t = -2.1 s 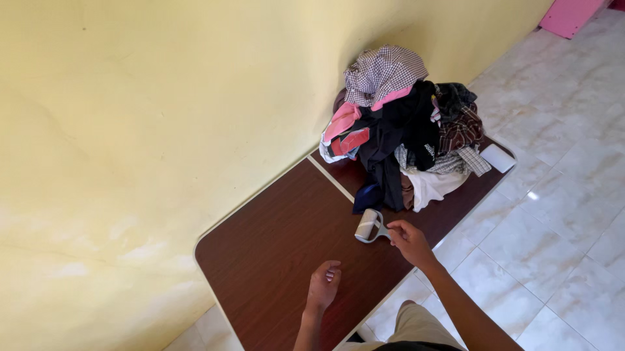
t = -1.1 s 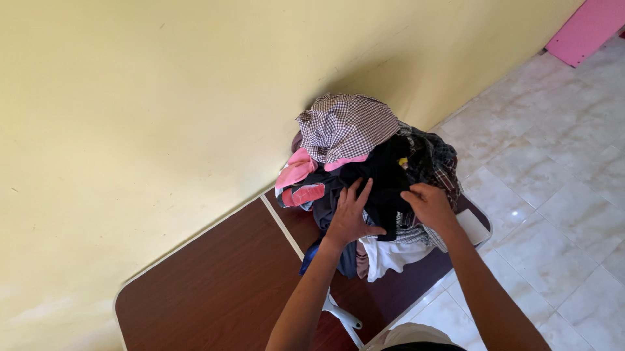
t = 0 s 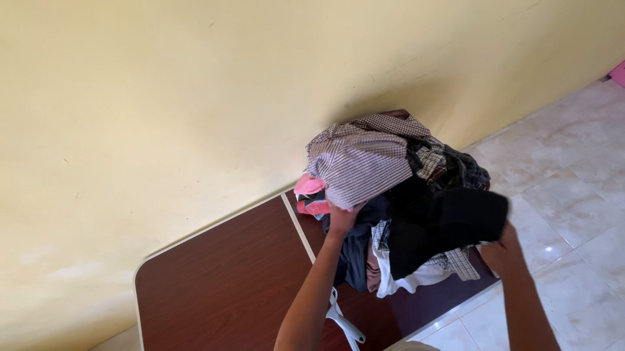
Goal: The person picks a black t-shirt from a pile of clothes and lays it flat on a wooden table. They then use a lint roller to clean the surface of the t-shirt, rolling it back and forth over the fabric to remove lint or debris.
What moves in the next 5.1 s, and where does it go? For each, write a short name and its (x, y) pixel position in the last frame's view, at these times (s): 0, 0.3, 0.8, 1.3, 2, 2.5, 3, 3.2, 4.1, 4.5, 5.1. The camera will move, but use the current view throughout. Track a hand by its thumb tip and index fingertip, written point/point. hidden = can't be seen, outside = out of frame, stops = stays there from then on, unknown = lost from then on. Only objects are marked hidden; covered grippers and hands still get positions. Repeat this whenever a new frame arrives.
black "My Girl" printed t-shirt: (444, 222) (518, 253) (462, 263) (313, 277) outside outside (150, 337) outside (208, 301) (209, 298) (203, 302)
left hand: (367, 199)/(350, 179) (391, 176)/(377, 149) (384, 197)/(377, 177) (283, 301)/(292, 299) outside outside outside outside (128, 319)/(115, 311) outside outside
right hand: (485, 233)/(481, 210) (558, 262)/(570, 249) (492, 247)/(499, 224) (342, 242)/(347, 236) (246, 273)/(242, 264) (237, 277)/(244, 260) (231, 258)/(235, 247) (248, 252)/(250, 241) (271, 238)/(280, 220) (292, 330)/(303, 302) (287, 300)/(290, 292)

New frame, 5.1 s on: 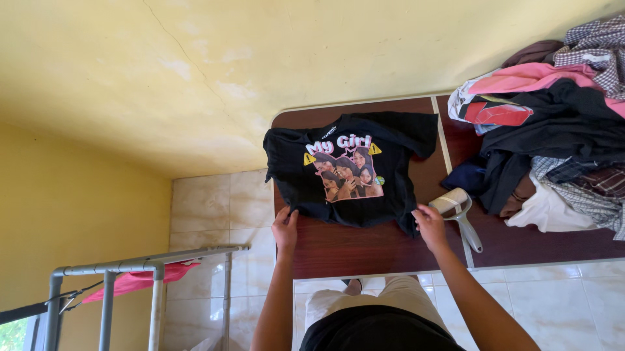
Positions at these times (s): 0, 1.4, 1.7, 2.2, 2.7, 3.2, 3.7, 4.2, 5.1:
black "My Girl" printed t-shirt: (345, 172) (350, 194) (350, 197) (345, 193) (344, 193) (343, 196) (345, 199) (353, 209) (359, 195)
left hand: (295, 211)/(291, 206) (293, 242)/(286, 236) (285, 255)/(276, 246) (308, 259)/(301, 246) (315, 238)/(311, 232) (304, 234)/(302, 236) (278, 219)/(276, 216) (291, 154)/(292, 145) (307, 108)/(308, 105)
right hand: (412, 209)/(413, 204) (409, 238)/(418, 232) (420, 234)/(426, 234) (416, 255)/(418, 241) (398, 270)/(397, 238) (399, 272)/(395, 243) (386, 231)/(390, 209) (358, 134)/(357, 129) (402, 111)/(405, 99)

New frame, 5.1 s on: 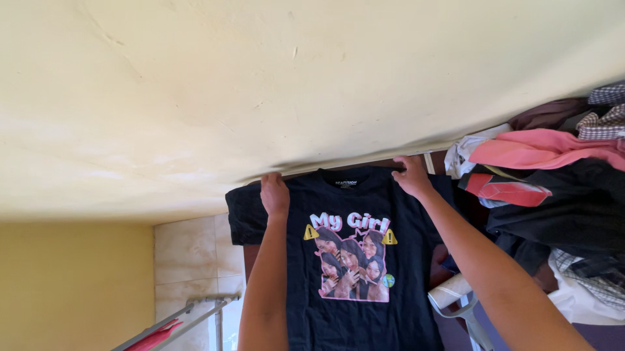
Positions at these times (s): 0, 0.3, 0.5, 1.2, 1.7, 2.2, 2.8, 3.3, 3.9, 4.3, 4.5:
black "My Girl" printed t-shirt: (352, 261) (348, 268) (348, 268) (348, 268) (348, 268) (348, 268) (348, 268) (343, 277) (353, 291) stops
lint roller with grey handle: (459, 305) (459, 305) (459, 305) (459, 305) (463, 299) (502, 322) outside outside (545, 349) (499, 338) (435, 327)
left hand: (281, 176)/(282, 173) (297, 233)/(293, 223) (303, 293)/(285, 278) (315, 326)/(293, 313) (316, 336)/(292, 319) (364, 331)/(355, 303) (433, 323)/(433, 297) (422, 286)/(423, 289) (446, 326)/(450, 302) (401, 319)/(405, 301) (340, 332)/(317, 308)
right hand: (392, 171)/(395, 157) (363, 242)/(366, 218) (364, 318)/(362, 284) (389, 349)/(379, 311) (472, 322)/(483, 306) (501, 349)/(503, 350) outside outside outside outside (444, 350)/(452, 333)

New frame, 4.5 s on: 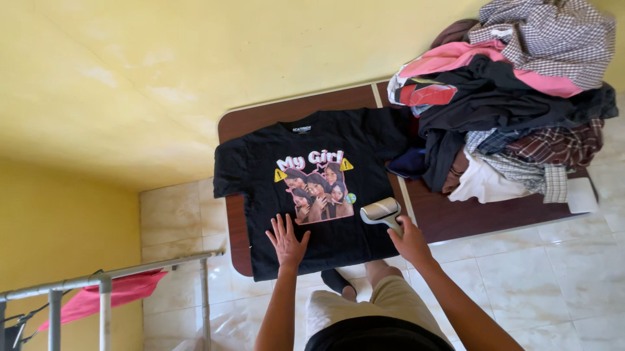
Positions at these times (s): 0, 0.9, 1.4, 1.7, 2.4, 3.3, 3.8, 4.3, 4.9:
lint roller with grey handle: (384, 214) (363, 176) (380, 218) (355, 148) (367, 198) (344, 112) (361, 182) (369, 209) (357, 150)
left hand: (309, 231)/(289, 213) (309, 234)/(285, 217) (309, 234)/(285, 217) (310, 234)/(287, 217) (310, 234)/(287, 218) (310, 237)/(288, 220) (310, 234)/(288, 218) (309, 233)/(287, 216) (310, 211)/(294, 191)
right hand: (390, 229)/(398, 218) (366, 180)/(363, 175) (381, 222)/(379, 214) (355, 152)/(354, 147) (367, 208)/(367, 198) (343, 118)/(344, 116) (363, 196)/(363, 183) (371, 223)/(372, 210) (357, 162)/(358, 151)

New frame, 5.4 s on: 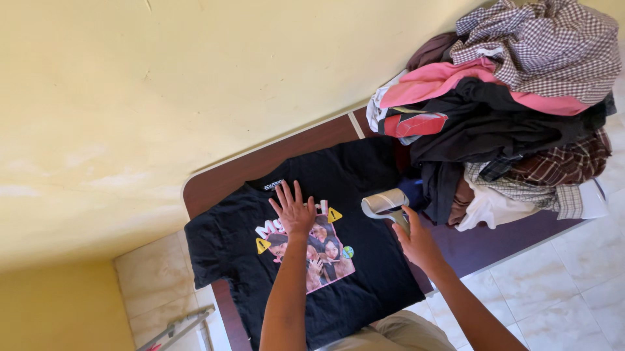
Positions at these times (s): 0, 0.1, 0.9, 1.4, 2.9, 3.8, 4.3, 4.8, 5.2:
black "My Girl" printed t-shirt: (311, 249) (308, 250) (292, 259) stops
lint roller with grey handle: (388, 207) (384, 206) (319, 156) (339, 181) (347, 183) (347, 146) (370, 188) (344, 182) (346, 239)
left hand: (311, 198)/(294, 181) (305, 202)/(288, 185) (288, 212)/(265, 198) (288, 212)/(264, 196) (288, 213)/(265, 197) (288, 212)/(266, 196) (289, 214)/(266, 198) (277, 246)/(271, 237) (285, 268)/(258, 257)
right hand: (394, 226)/(403, 208) (390, 224)/(398, 207) (325, 171)/(326, 157) (342, 193)/(346, 180) (359, 194)/(353, 179) (349, 158)/(352, 144) (380, 205)/(378, 187) (356, 197)/(361, 172) (359, 255)/(363, 249)

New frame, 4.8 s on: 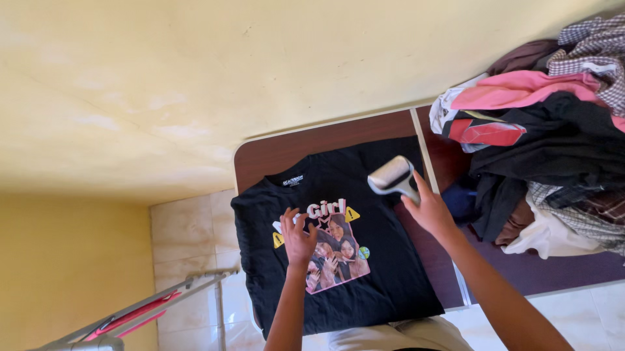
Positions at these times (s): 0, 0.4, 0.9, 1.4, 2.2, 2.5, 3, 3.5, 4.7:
black "My Girl" printed t-shirt: (327, 246) (324, 245) (318, 220) stops
lint roller with grey handle: (394, 179) (378, 237) (358, 186) (334, 134) (380, 242) (362, 205) (364, 200) (354, 180) (375, 183)
left hand: (311, 226)/(307, 215) (313, 248)/(290, 231) (299, 203)/(276, 187) (301, 209)/(278, 192) (328, 155)/(313, 133) (326, 154)/(311, 132) (321, 153)/(311, 134) (313, 216)/(290, 200) (302, 255)/(281, 238)
right hand: (404, 198)/(415, 174) (388, 257)/(394, 252) (367, 202)/(375, 196) (339, 148)/(345, 132) (386, 264)/(386, 241) (368, 224)/(369, 207) (368, 219)/(369, 203) (358, 195)/(360, 180) (376, 191)/(377, 180)

